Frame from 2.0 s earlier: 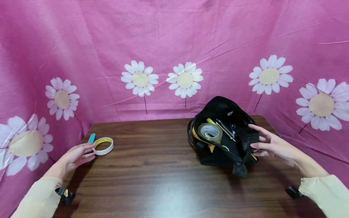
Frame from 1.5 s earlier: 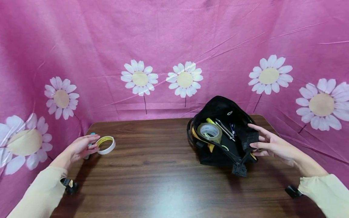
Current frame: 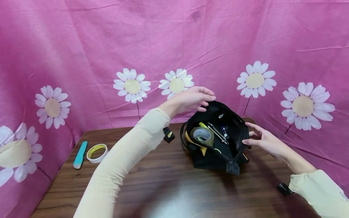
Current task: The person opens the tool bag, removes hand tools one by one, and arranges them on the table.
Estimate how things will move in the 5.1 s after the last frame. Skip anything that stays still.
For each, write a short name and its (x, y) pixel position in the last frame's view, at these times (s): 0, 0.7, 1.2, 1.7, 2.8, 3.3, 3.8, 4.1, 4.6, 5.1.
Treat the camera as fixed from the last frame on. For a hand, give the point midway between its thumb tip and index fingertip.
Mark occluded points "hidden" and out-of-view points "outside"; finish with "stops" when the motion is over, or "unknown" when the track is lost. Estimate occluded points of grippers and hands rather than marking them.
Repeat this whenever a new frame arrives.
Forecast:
blue and white glue stick: (225, 132) (225, 132) (225, 132) (225, 132) (225, 132) (226, 133) (228, 133) (228, 133) (227, 124) (224, 113)
left hand: (220, 95) (247, 77) (237, 90) (230, 112) (231, 129) unknown

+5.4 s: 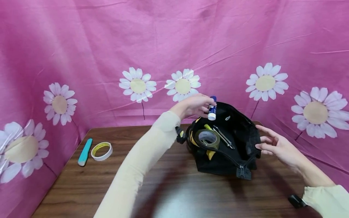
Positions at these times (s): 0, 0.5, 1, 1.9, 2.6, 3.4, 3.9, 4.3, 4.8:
blue and white glue stick: (213, 108) (174, 110) (143, 127) (125, 151) (119, 154) stops
left hand: (221, 105) (180, 102) (150, 124) (128, 154) (122, 160) (119, 164) (117, 163) (116, 163) (129, 151)

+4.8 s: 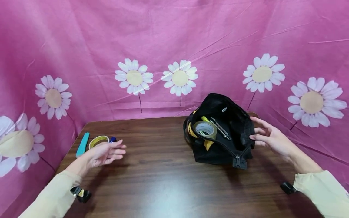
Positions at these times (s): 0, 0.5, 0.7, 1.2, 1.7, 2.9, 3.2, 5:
left hand: (126, 145) (162, 119) (181, 110) (218, 87) (232, 74) (230, 108) (226, 110) unknown

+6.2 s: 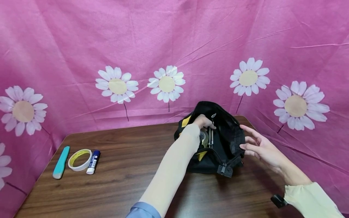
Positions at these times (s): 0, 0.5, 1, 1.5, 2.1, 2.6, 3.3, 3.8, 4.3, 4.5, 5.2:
silver and black utility knife: (210, 135) (212, 133) (212, 127) (207, 120) (166, 123) (134, 145) (105, 177) (101, 176) (98, 172) (98, 171) (94, 174)
left hand: (218, 127) (219, 123) (220, 118) (214, 109) (179, 110) (146, 137) (118, 165) (110, 168) (106, 174) (104, 177) (99, 183)

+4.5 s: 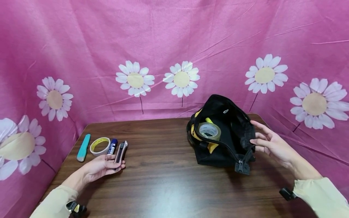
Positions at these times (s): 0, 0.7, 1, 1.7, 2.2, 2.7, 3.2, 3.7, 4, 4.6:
left hand: (122, 164) (118, 168) (117, 170) (115, 170) (116, 172) (122, 159) (145, 142) (180, 121) (204, 111) (233, 98)

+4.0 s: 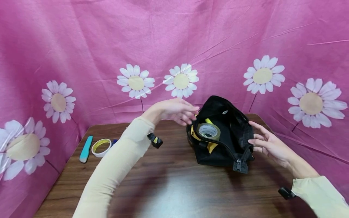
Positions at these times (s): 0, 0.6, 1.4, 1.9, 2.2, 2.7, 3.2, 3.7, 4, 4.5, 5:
tan packing tape roll: (209, 133) (209, 133) (209, 133) (209, 133) (213, 135) (212, 135) (213, 133) (215, 128) (217, 120) (214, 114) (203, 115)
left hand: (202, 112) (231, 99) (228, 123) (226, 132) (225, 134) (225, 136) (221, 129) (227, 117) (228, 113) (224, 109) (208, 108)

